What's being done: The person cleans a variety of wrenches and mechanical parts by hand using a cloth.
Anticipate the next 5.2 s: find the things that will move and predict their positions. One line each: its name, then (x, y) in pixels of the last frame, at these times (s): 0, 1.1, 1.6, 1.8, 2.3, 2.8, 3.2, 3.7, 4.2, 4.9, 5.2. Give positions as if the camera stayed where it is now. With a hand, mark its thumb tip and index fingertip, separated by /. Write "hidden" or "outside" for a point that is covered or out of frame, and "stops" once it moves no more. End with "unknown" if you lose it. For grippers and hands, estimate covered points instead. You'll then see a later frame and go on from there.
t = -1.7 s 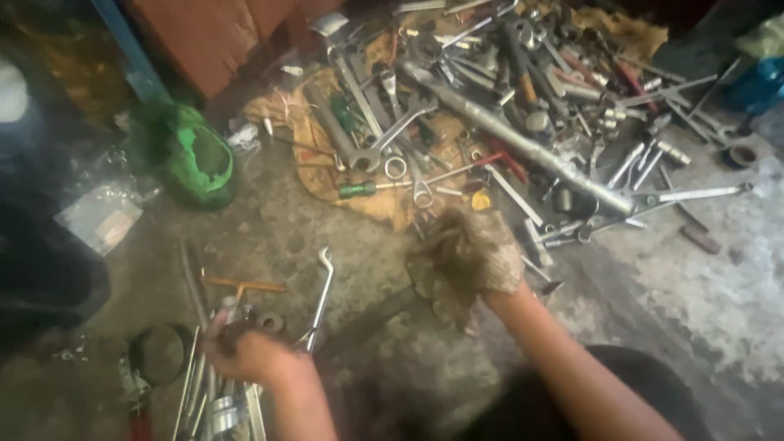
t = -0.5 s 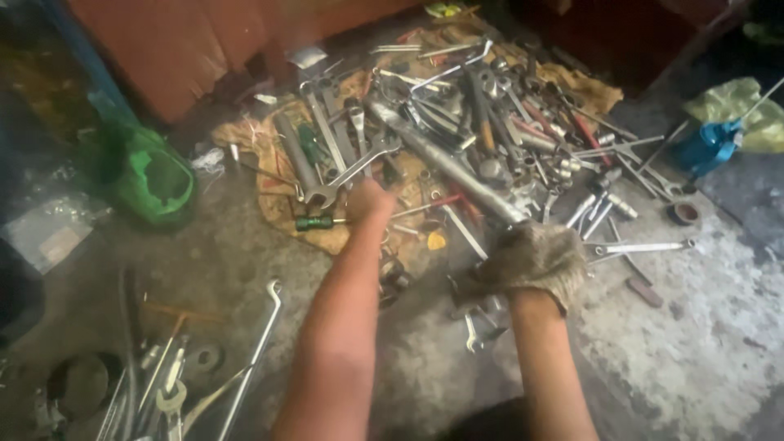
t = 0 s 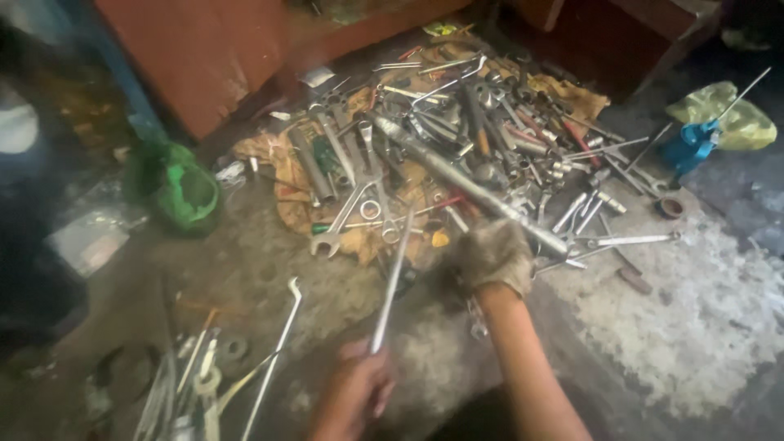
dirty brown cloth rag: (492, 255) (411, 295) (495, 244) (471, 255) (394, 314) (363, 331) (368, 328) (366, 329) (421, 287) (417, 272) (380, 287)
long straight steel extension bar: (391, 288) (393, 362) (438, 342) (417, 331) (353, 236) (279, 289) (251, 312) (285, 312) (153, 309) (195, 438) (195, 438)
left hand: (384, 346)/(384, 350) outside/(373, 427) outside outside/(396, 438) (382, 330)/(371, 307) (284, 317)/(292, 285) (267, 310)/(250, 307) (314, 315)/(309, 305) (199, 320)/(200, 312) (345, 322)/(331, 294) (373, 319)/(360, 290)
right hand: (467, 246)/(478, 238) (414, 293)/(420, 280) (459, 228)/(476, 232) (445, 247)/(456, 241) (379, 310)/(372, 301) (356, 335)/(344, 329) (367, 337)/(352, 326) (366, 334)/(368, 316) (461, 250)/(436, 242) (452, 260)/(429, 249) (385, 303)/(377, 294)

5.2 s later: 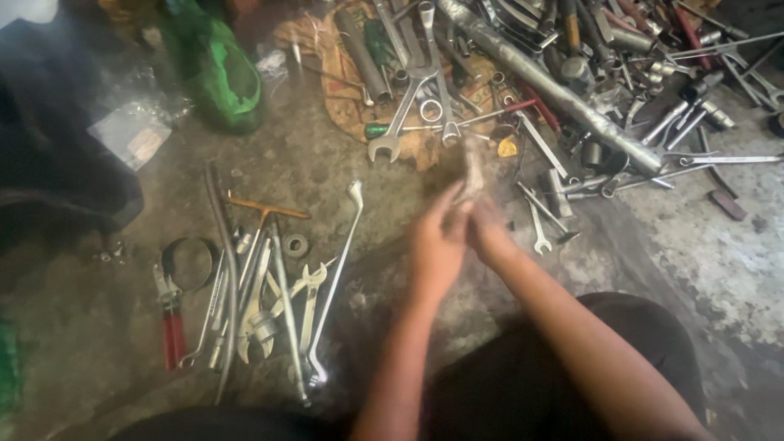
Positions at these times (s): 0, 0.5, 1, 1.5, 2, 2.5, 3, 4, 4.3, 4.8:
dirty brown cloth rag: (470, 181) (479, 206) (575, 170) (571, 174) (570, 169) (576, 168) (502, 194) (500, 217) (488, 220) (495, 219)
long offset ring wrench: (336, 282) (336, 282) (325, 286) (259, 216) (227, 265) (225, 291) stops
large double open-end wrench: (402, 115) (402, 115) (402, 115) (402, 115) (402, 115) (419, 103) (459, 181) (474, 225) (476, 229) (481, 227)
left hand: (477, 208)/(461, 176) (513, 242)/(521, 227) (339, 248)/(326, 240) (266, 211)/(261, 208) (228, 267)/(228, 267) (409, 147)/(379, 142) (445, 232)/(444, 230) (490, 282)/(486, 274) (491, 281)/(490, 278) (494, 278)/(493, 275)
right hand: (465, 203)/(454, 194) (454, 221)/(454, 207) (542, 150)/(567, 146) (535, 154)/(570, 151) (554, 148)/(573, 148) (536, 159)/(557, 146) (480, 191)/(484, 166) (472, 212)/(472, 185) (464, 222)/(463, 191) (472, 218)/(464, 195)

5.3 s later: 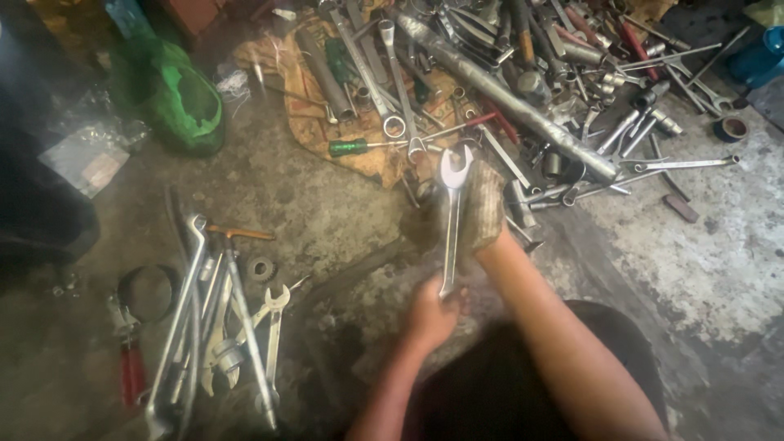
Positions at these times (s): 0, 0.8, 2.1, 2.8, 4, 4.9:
dirty brown cloth rag: (472, 211) (435, 204) (476, 166) (465, 186) (520, 164) (438, 197)
large double open-end wrench: (451, 235) (433, 228) (410, 230) (417, 239) (415, 223) (419, 222)
left hand: (460, 290)/(456, 278) (446, 274)/(436, 276) (399, 266)/(380, 250) (397, 264)/(384, 256) (405, 248)/(388, 247) (420, 255)/(404, 257)
right hand: (463, 169)/(448, 171) (446, 171)/(444, 171) (471, 194)/(461, 169) (470, 183)/(460, 169) (518, 136)/(499, 144) (436, 195)/(431, 180)

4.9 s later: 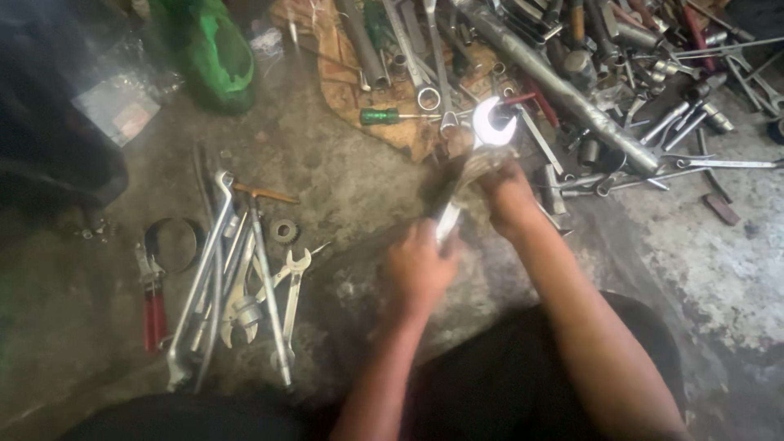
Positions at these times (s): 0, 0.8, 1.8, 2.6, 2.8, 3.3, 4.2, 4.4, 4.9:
dirty brown cloth rag: (475, 174) (474, 187) (459, 197) (487, 213) (567, 137) (477, 183) (567, 159) (573, 159) (597, 170)
large double open-end wrench: (459, 196) (463, 208) (435, 201) (461, 224) (439, 228) (420, 174) (486, 193) (520, 209) (527, 212)
left hand: (453, 232)/(435, 232) (474, 251)/(449, 240) (441, 221)/(425, 223) (411, 210)/(421, 213) (388, 208)/(399, 210) (360, 204)/(378, 193) (401, 208)/(440, 199) (439, 225)/(471, 228) (495, 269)/(485, 263)
right hand: (473, 172)/(469, 156) (477, 185)/(472, 167) (465, 221)/(466, 221) (502, 206)/(484, 195) (617, 131)/(590, 121) (507, 153)/(489, 152) (586, 131)/(571, 135) (631, 132)/(596, 154) (604, 136)/(588, 127)

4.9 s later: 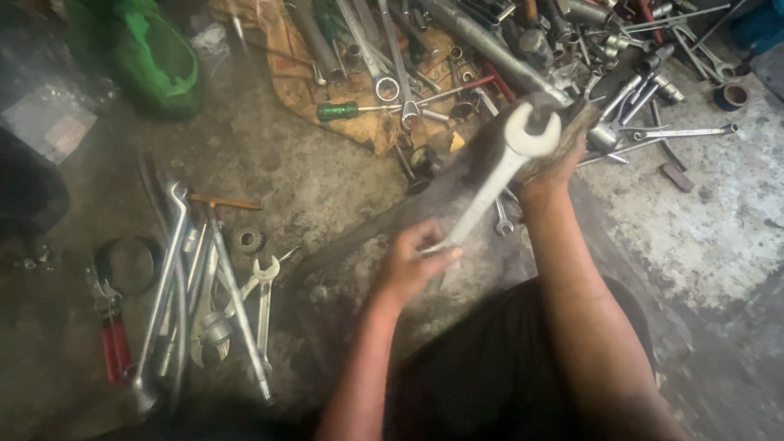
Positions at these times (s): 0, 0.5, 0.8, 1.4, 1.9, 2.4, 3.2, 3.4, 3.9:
dirty brown cloth rag: (551, 145) (449, 151) (490, 141) (463, 143) (469, 148) (480, 141) (478, 140) (491, 147) (535, 144)
large double open-end wrench: (486, 194) (446, 200) (470, 199) (457, 198) (448, 201) (449, 197) (443, 195) (391, 198) (194, 304)
left hand: (459, 254)/(451, 249) (455, 251)/(437, 218) (476, 257)/(457, 217) (451, 247)/(437, 220) (452, 246)/(436, 218) (450, 245)/(435, 218) (440, 239)/(436, 222) (384, 243)/(381, 229) (180, 278)/(161, 282)
right hand: (556, 110)/(540, 102) (447, 153)/(454, 131) (495, 122)/(482, 118) (488, 127)/(482, 118) (465, 141)/(462, 130) (475, 133)/(472, 119) (478, 128)/(481, 115) (536, 114)/(528, 114) (590, 116)/(578, 105)

